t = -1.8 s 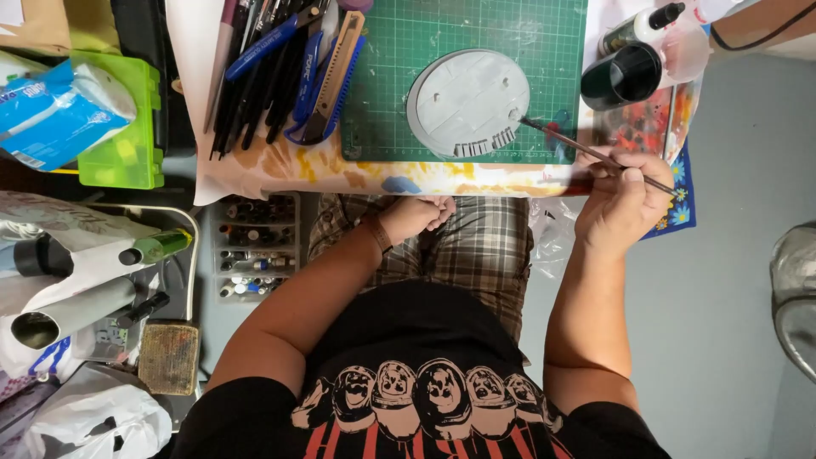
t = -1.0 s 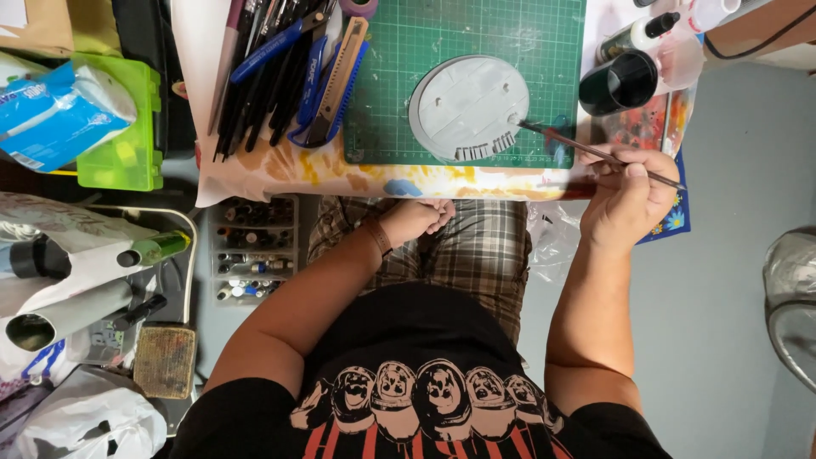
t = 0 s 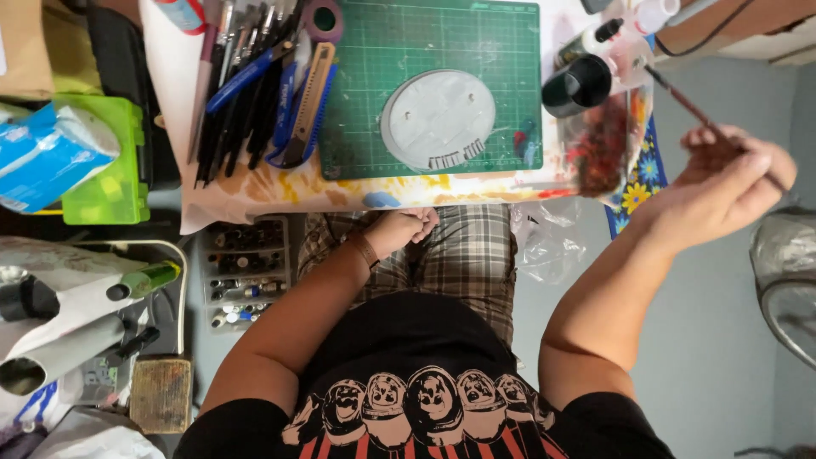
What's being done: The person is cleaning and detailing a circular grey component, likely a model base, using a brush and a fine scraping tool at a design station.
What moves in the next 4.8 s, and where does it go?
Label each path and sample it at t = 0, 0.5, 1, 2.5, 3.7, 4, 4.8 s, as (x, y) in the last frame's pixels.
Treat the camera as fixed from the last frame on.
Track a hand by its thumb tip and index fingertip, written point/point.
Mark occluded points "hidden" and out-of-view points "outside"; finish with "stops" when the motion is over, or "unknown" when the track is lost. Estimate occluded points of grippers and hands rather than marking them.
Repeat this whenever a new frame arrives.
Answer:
long dark-handled paintbrush: (714, 129) (704, 70) (738, 91) (550, 155) (557, 143) (561, 146) (562, 139)
right hand: (760, 157)/(747, 149) (732, 63)/(719, 64) (788, 102)/(755, 104) (578, 152)/(567, 153) (585, 136)/(575, 140) (588, 138)/(578, 141) (593, 131)/(585, 136)

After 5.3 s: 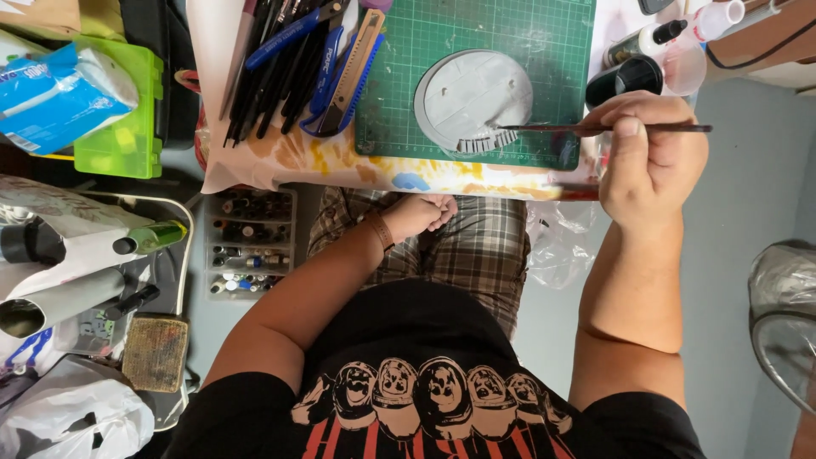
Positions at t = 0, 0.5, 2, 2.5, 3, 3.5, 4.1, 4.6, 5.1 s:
long dark-handled paintbrush: (602, 128) (582, 124) (812, 110) (764, 91) (802, 110) (593, 127) (577, 133) (592, 122) (587, 122)
right hand: (633, 115)/(619, 123) (609, 111)/(602, 116) outside (807, 91)/(792, 94) outside (627, 120)/(618, 126) (606, 130)/(591, 131) (625, 118)/(614, 121) (621, 119)/(605, 125)

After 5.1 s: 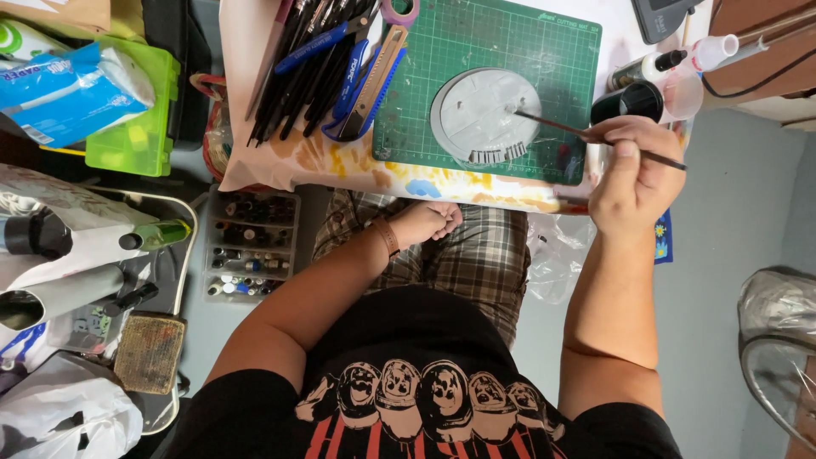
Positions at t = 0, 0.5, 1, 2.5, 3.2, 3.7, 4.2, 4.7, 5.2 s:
long dark-handled paintbrush: (597, 138) (582, 152) (588, 124) (573, 164) (580, 155) (587, 160) (717, 207) (759, 116) (788, 130)
left hand: (439, 225)/(457, 227) (440, 225)/(458, 228) (440, 225)/(458, 228) (444, 157)/(436, 104) (446, 162)/(432, 87) (445, 160)/(433, 91) (453, 162)/(436, 94) stops
right hand: (628, 136)/(613, 141) (610, 157)/(597, 155) (626, 116)/(612, 124) (604, 171)/(585, 170) (619, 163)/(598, 162) (623, 169)/(604, 167) (733, 214)/(713, 204) (799, 108)/(772, 113) outside/(811, 147)

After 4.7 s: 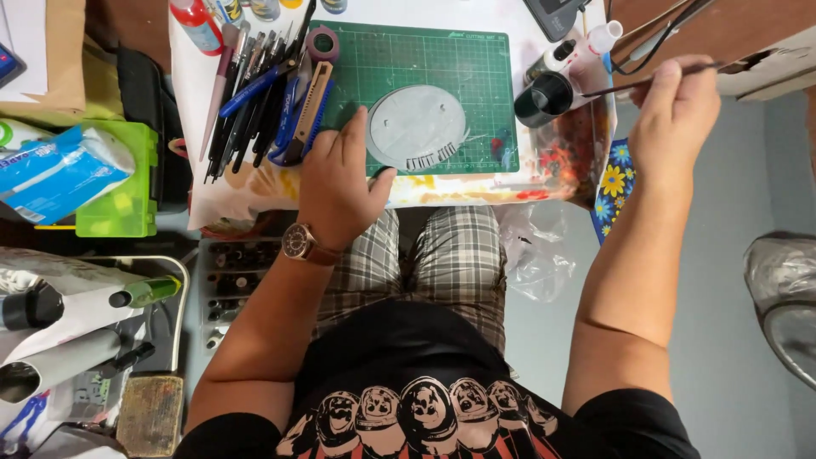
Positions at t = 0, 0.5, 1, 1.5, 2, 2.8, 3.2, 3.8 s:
long dark-handled paintbrush: (648, 80) (680, 88) (501, 143) (495, 126) (477, 134) (468, 134) (483, 117) (471, 100)
right hand: (675, 67)/(658, 76) (744, 90)/(705, 99) (546, 138)/(532, 142) (545, 128)/(530, 126) (512, 129)/(500, 132) (496, 127)/(485, 135) (519, 106)/(507, 112) (505, 82)/(500, 94)

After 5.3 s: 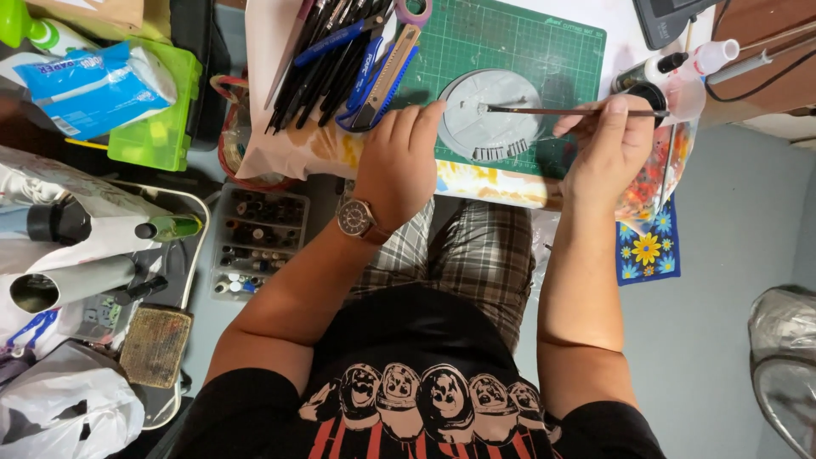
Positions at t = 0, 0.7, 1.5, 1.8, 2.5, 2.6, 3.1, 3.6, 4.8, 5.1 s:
long dark-handled paintbrush: (574, 112) (588, 115) (588, 114) (585, 122) (559, 156) (564, 154) (565, 137) (563, 135) (557, 158) (556, 162)
right hand: (627, 101)/(605, 104) (623, 114)/(605, 112) (631, 117)/(612, 117) (624, 125)/(605, 127) (597, 154)/(581, 159) (604, 159)/(589, 160) (617, 133)/(603, 138) (606, 130)/(593, 136) (593, 171)/(589, 166) (584, 172)/(581, 169)

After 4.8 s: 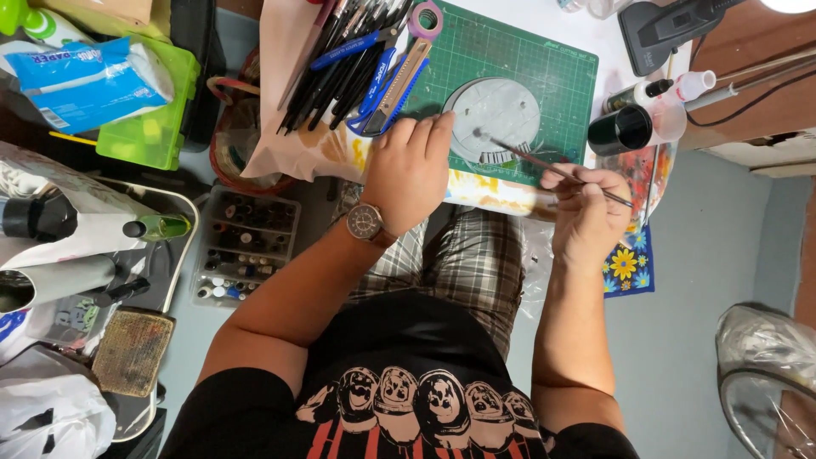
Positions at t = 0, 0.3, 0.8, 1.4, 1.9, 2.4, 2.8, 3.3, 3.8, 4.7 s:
long dark-handled paintbrush: (555, 170) (554, 173) (560, 169) (564, 161) (561, 162) (554, 158) (565, 157) (579, 159) (587, 150) (574, 150)
left hand: (435, 138)/(446, 116) (437, 137)/(448, 116) (437, 137)/(448, 118) (436, 137)/(449, 119) (435, 136)/(448, 117) (437, 137)/(448, 118) (437, 135)/(448, 116) (442, 143)/(451, 121) (434, 137)/(448, 128) (57, 31)/outside
right hand: (588, 183)/(584, 178) (580, 183)/(577, 181) (588, 177)/(585, 173) (593, 171)/(588, 166) (596, 169)/(589, 165) (584, 161)/(577, 159) (601, 163)/(593, 162) (598, 164)/(597, 165) (612, 167)/(603, 161) (603, 165)/(583, 157)

